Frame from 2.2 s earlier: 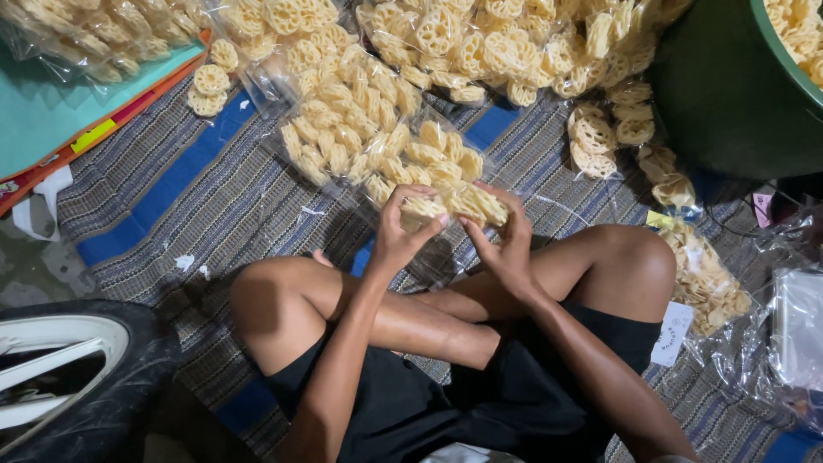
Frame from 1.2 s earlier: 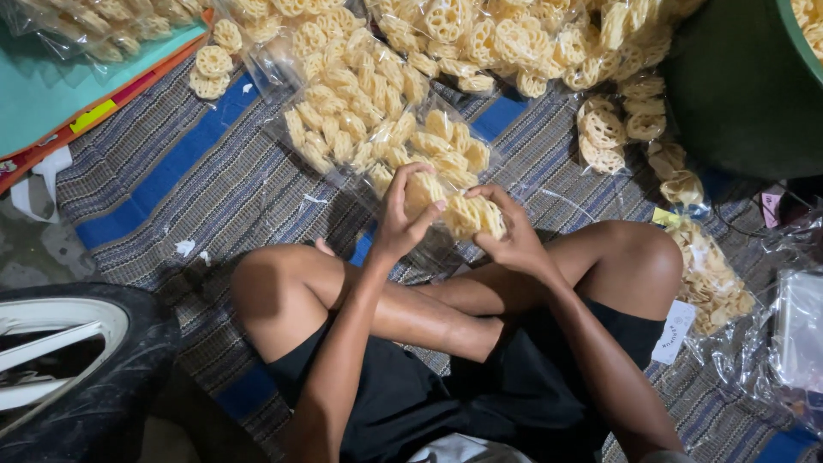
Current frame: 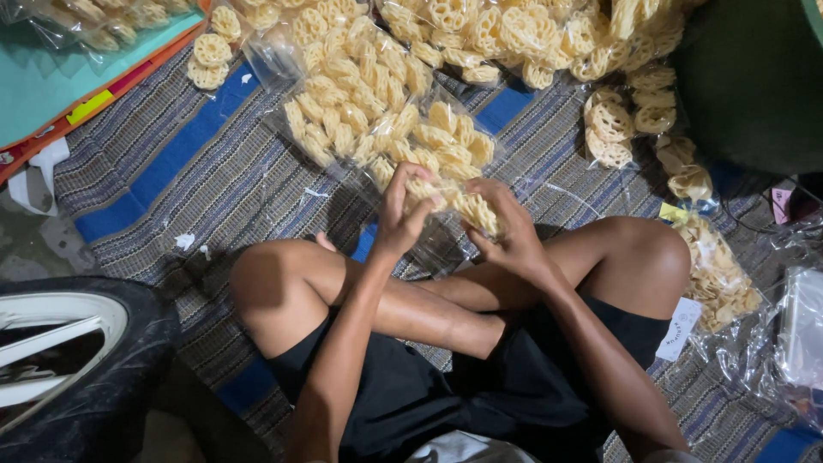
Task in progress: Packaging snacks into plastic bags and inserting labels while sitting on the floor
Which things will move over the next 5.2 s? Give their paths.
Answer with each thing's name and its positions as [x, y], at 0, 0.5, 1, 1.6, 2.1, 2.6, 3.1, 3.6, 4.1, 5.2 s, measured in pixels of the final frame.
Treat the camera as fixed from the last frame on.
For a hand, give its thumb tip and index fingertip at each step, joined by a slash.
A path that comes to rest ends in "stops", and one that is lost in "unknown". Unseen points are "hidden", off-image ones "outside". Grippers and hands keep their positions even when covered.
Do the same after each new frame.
left hand: [436, 198]/[428, 178] [428, 182]/[430, 174] [437, 183]/[435, 173] [415, 167]/[424, 167] [418, 170]/[418, 164] [426, 169]/[422, 162] [418, 166]/[420, 164] [420, 166]/[420, 163] [412, 166]/[413, 162] [416, 167]/[416, 174]
right hand: [469, 225]/[468, 187] [453, 229]/[460, 197] [455, 222]/[472, 188] [449, 223]/[463, 191] [448, 238]/[451, 188] [461, 232]/[454, 185] [461, 227]/[456, 183] [453, 233]/[450, 188] [454, 224]/[451, 175] [458, 225]/[448, 181]

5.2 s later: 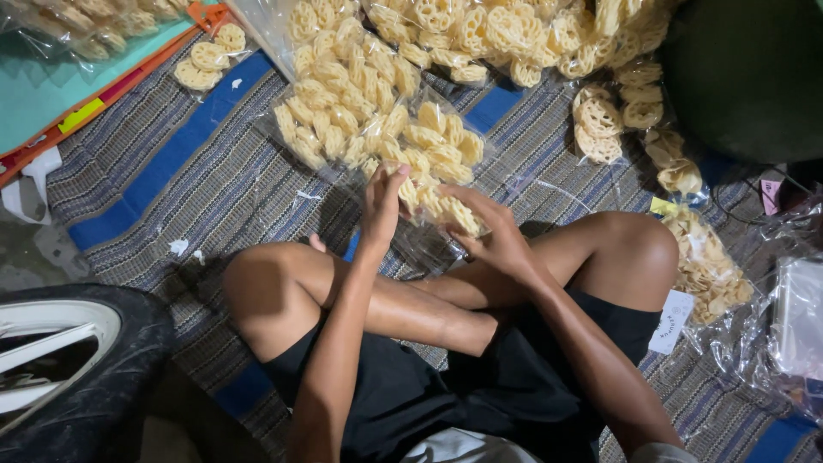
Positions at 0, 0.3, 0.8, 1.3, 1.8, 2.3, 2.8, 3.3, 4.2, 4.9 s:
small clear packet of wheel crackers: [437, 205] [445, 199] [460, 192] [461, 188] [563, 152] [478, 252] [422, 218] [382, 198] stops
left hand: [407, 169]/[408, 175] [406, 171]/[404, 181] [445, 202]/[427, 181] [458, 207]/[422, 169] [450, 235]/[435, 182] [419, 210]/[411, 214] [427, 229]/[422, 225] [427, 235]/[422, 230] [464, 283]/[451, 275] [423, 197]/[391, 178]
right hand: [448, 225]/[436, 182] [449, 218]/[450, 175] [472, 191]/[479, 177] [473, 195]/[480, 169] [566, 152]/[580, 159] [490, 244]/[493, 233] [443, 257]/[442, 222] [407, 242]/[408, 207] [410, 229]/[425, 207] [615, 118]/[638, 113]

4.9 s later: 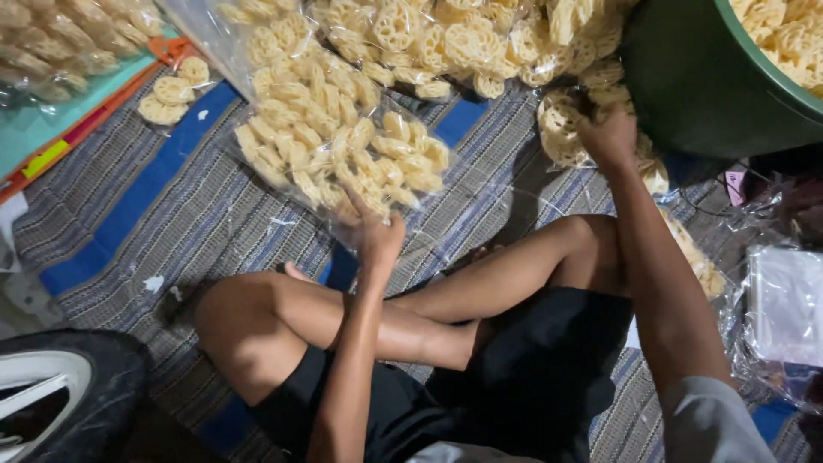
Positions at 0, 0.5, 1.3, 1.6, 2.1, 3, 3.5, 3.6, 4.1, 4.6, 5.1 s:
small clear packet of wheel crackers: [607, 95] [603, 100] [461, 208] [432, 261] [389, 234] [353, 239] [345, 246] [350, 243] [357, 243] hidden hidden
large clear bag of cracker packets: [341, 147] [344, 155] [338, 159] [342, 161] [331, 175] [332, 168] [332, 169] [334, 168] [340, 166] stops
left hand: [395, 210]/[363, 193] [425, 251]/[377, 227] [374, 226]/[337, 220] [367, 221]/[344, 222] [414, 251]/[383, 228] [367, 272]/[340, 236] [363, 230]/[299, 225] [362, 227]/[307, 231] [352, 234]/[310, 235] [361, 248]/[300, 234] [391, 287]/[379, 271]
right hand: [578, 118]/[600, 111] [599, 104]/[616, 129] [491, 214]/[494, 186] [457, 254]/[462, 224] [417, 237]/[429, 227] [365, 257]/[365, 221] [382, 280]/[352, 232] [390, 258]/[363, 218] [390, 241]/[392, 234] [398, 271]/[409, 252] [378, 268]/[385, 250]

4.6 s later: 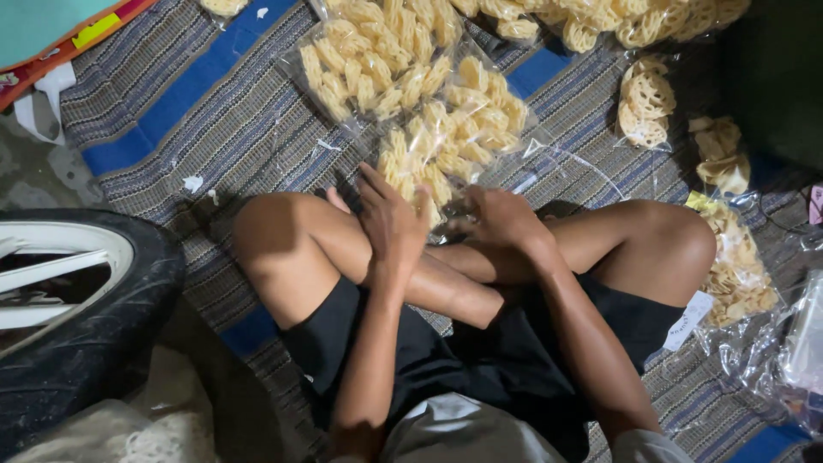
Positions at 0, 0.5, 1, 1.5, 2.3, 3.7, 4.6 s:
large clear bag of cracker packets: [411, 104] [412, 104] [412, 101] [410, 102] [391, 99] [390, 102] [401, 110]
left hand: [418, 194]/[361, 165] [435, 241]/[425, 221] [503, 239]/[492, 239] [543, 129]/[544, 122] [517, 120]/[519, 110] [514, 173]/[515, 171] [478, 226]/[464, 221]
right hand: [451, 225]/[464, 208] [427, 218]/[437, 202] [451, 205]/[468, 206] [501, 166]/[517, 159] [456, 148]/[495, 115] [468, 167]/[498, 142] [437, 195]/[458, 184]

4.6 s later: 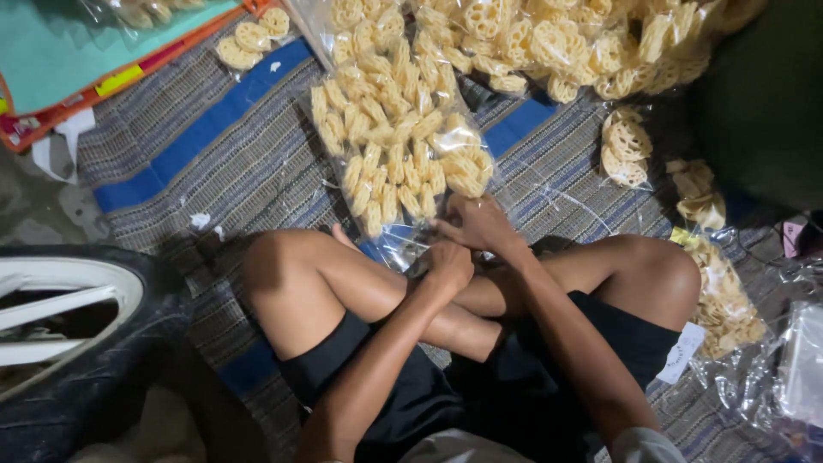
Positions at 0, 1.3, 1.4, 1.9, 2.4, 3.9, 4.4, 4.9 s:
white printed paper label: [682, 352] [682, 352] [682, 352] [695, 345] [692, 340] [754, 232] [462, 176] [495, 174]
left hand: [471, 255]/[458, 251] [483, 251]/[464, 222] [483, 251]/[464, 223] [482, 252]/[464, 228] [482, 250]/[466, 230] [528, 253]/[536, 224] [468, 178]/[460, 183] [467, 188]/[462, 187]
right hand: [433, 224]/[452, 215] [756, 330]/[746, 339] [678, 353]/[686, 390] [662, 352]/[693, 362] [668, 357]/[697, 347] [719, 253]/[726, 244] [486, 197]/[508, 157] [511, 182]/[509, 176]

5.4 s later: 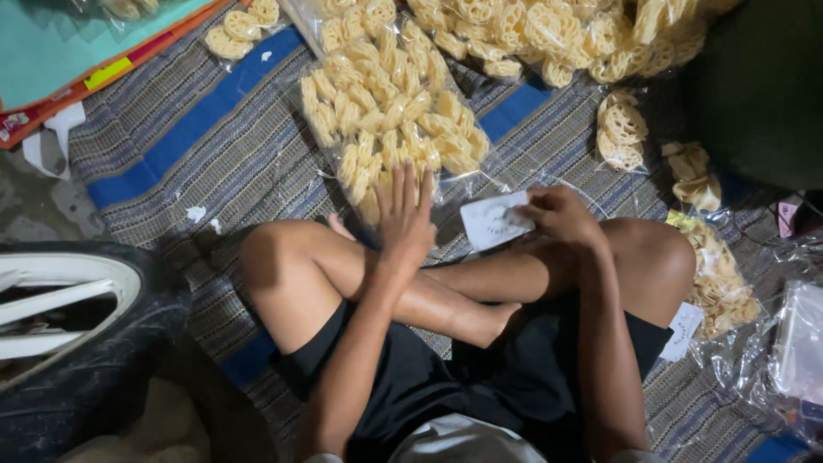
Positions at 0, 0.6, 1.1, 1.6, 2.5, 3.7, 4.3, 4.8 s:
white printed paper label: [498, 220] [474, 237] [498, 180] [463, 214] [429, 173] [420, 126] stops
left hand: [432, 224]/[428, 167] [429, 223]/[446, 169] [434, 217]/[443, 167] [454, 213]/[456, 179] [473, 211]/[474, 192] [369, 176]/[332, 165] [382, 174]/[340, 162] [394, 207]/[345, 207]
right hand: [520, 210]/[517, 211] [489, 227]/[486, 225] [517, 184]/[518, 187] [470, 211]/[465, 205] [459, 182]/[458, 163] [450, 202]/[448, 199] [508, 203]/[535, 211] [512, 186]/[554, 176]

